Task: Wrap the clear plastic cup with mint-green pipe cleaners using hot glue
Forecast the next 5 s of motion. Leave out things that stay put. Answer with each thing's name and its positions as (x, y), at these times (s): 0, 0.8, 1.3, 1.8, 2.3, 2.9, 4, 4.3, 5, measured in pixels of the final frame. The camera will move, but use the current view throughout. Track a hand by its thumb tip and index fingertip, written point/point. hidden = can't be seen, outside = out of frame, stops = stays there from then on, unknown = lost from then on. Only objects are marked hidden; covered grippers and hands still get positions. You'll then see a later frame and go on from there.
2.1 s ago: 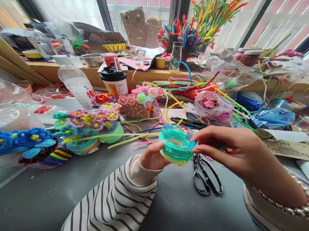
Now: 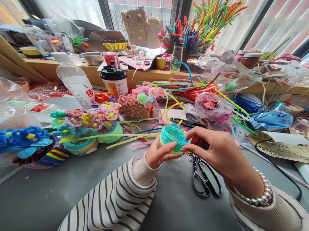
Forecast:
plastic cup wrapped in green and yellow pipe cleaners: (174, 139) (171, 138) (166, 132) (162, 132) (162, 129) (159, 127) (164, 129) stops
pink hot glue gun: hidden hidden (233, 148) (233, 148) (233, 148) (233, 148) (206, 117) (203, 118) (203, 118)
mint-green pipe cleaner: (183, 141) (182, 141) (197, 130) (172, 133) (159, 129) (162, 117) (181, 110) stops
left hand: (179, 144)/(180, 134) (174, 140)/(177, 132) (159, 130)/(169, 129) (150, 129)/(170, 127) (153, 129)/(170, 124) (152, 127)/(169, 125) (154, 128)/(169, 130) (156, 129)/(171, 133) (156, 128)/(173, 134)
right hand: (184, 145)/(187, 143) (186, 145)/(185, 137) (269, 112)/(258, 111) (253, 150)/(252, 158) (239, 150)/(240, 166) (234, 149)/(238, 148) (195, 127)/(216, 124) (193, 128)/(212, 124) (195, 129)/(212, 126)

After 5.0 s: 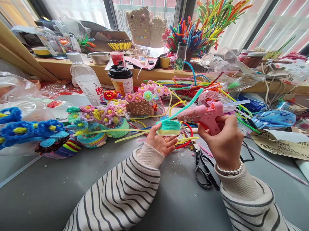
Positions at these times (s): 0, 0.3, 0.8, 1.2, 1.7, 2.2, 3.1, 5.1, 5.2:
pink hot glue gun: (206, 114) (207, 114) (209, 115) (213, 115) (217, 116) (221, 116) (227, 116) (232, 141) (235, 138)
mint-green pipe cleaner: (186, 107) (186, 107) (186, 106) (186, 106) (185, 105) (185, 106) (182, 106) (193, 115) (203, 121)
right hand: (198, 125)/(214, 121) (199, 125)/(215, 121) (202, 126)/(218, 122) (203, 127)/(220, 122) (207, 127)/(223, 124) (209, 127)/(226, 123) (213, 129)/(230, 125) (225, 144)/(237, 143) (225, 138)/(237, 134)

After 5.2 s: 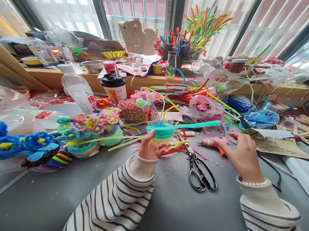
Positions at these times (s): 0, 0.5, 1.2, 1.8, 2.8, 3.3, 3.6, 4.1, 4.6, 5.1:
plastic cup wrapped in green and yellow pipe cleaners: (162, 132) (164, 134) (167, 139) (169, 143) (170, 144) (171, 145) (173, 151) (176, 158) (172, 147) (173, 149)
mint-green pipe cleaner: (193, 126) (201, 132) (205, 140) (204, 144) (201, 152) (194, 143) (193, 150) (200, 154) (194, 150) (189, 149)
left hand: (154, 131)/(165, 131) (164, 136)/(164, 121) (164, 141)/(173, 132) (163, 146)/(177, 135) unknown
right hand: (216, 140)/(227, 135) (193, 133)/(196, 134) (197, 143)/(199, 141) (199, 147)/(202, 146) (199, 153)/(201, 155) (195, 144)/(197, 147) (195, 151)/(197, 153) (199, 156)/(201, 154) (197, 149)/(197, 142) (192, 152)/(186, 142)

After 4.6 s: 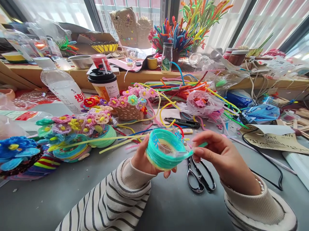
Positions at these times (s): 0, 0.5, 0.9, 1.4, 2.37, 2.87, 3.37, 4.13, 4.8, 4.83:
plastic cup wrapped in green and yellow pipe cleaners: (167, 150) (168, 151) (172, 147) (172, 143) (170, 144) (168, 144) (163, 136) (155, 134) (156, 131) (156, 131)
mint-green pipe cleaner: (191, 153) (185, 151) (185, 148) (182, 145) (180, 146) (178, 146) (176, 142) (172, 139) (172, 135) (172, 135)
left hand: (148, 136)/(179, 145) (154, 131)/(184, 157) (159, 131)/(181, 144) (173, 145)/(178, 137) (170, 143)/(173, 135) (168, 144)/(170, 137) (167, 138)/(159, 127) (158, 138)/(152, 126) (155, 132)/(155, 124) (155, 132)/(155, 123)
right hand: (194, 151)/(194, 143) (188, 154)/(182, 143) (188, 148)/(184, 143) (187, 146)/(184, 141) (183, 147)/(180, 142) (181, 147)/(177, 141) (183, 144)/(181, 140) (195, 145)/(192, 145) (200, 143)/(194, 146) (200, 143)/(195, 146)

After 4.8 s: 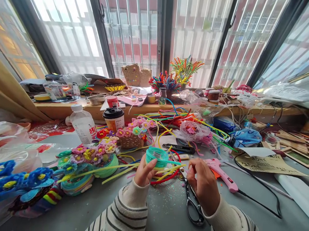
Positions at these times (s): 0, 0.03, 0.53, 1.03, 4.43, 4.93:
plastic cup wrapped in green and yellow pipe cleaners: (156, 158) (157, 158) (161, 150) (160, 153) (162, 156) (162, 156)
mint-green pipe cleaner: (170, 162) (170, 162) (164, 147) (165, 148) (177, 164) (177, 164)
left hand: (156, 159)/(155, 151) (156, 159)/(155, 150) (155, 146)/(161, 144) (154, 149)/(162, 151) (158, 161)/(159, 144) (158, 161)/(160, 144)
right hand: (193, 167)/(189, 170) (193, 167)/(189, 170) (206, 159)/(219, 168) (212, 161)/(215, 165) unknown

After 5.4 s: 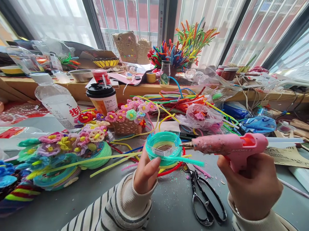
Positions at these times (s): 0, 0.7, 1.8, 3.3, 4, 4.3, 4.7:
pink hot glue gun: (234, 147) (234, 145) (235, 144) (217, 143) (224, 160) stops
mint-green pipe cleaner: (185, 160) (185, 161) (185, 162) (163, 148) (184, 158) (181, 156) (183, 159)
left hand: (160, 156)/(160, 132) (159, 156)/(161, 134) (158, 157)/(160, 135) (144, 146)/(166, 137) (159, 153)/(161, 137) (160, 154)/(161, 137) (160, 159)/(164, 136)
right hand: (218, 155)/(236, 156) (219, 154)/(235, 154) (221, 153)/(238, 153) (213, 150)/(221, 155) (201, 171)/(199, 155) (192, 158)/(189, 158) (193, 157)/(192, 161)

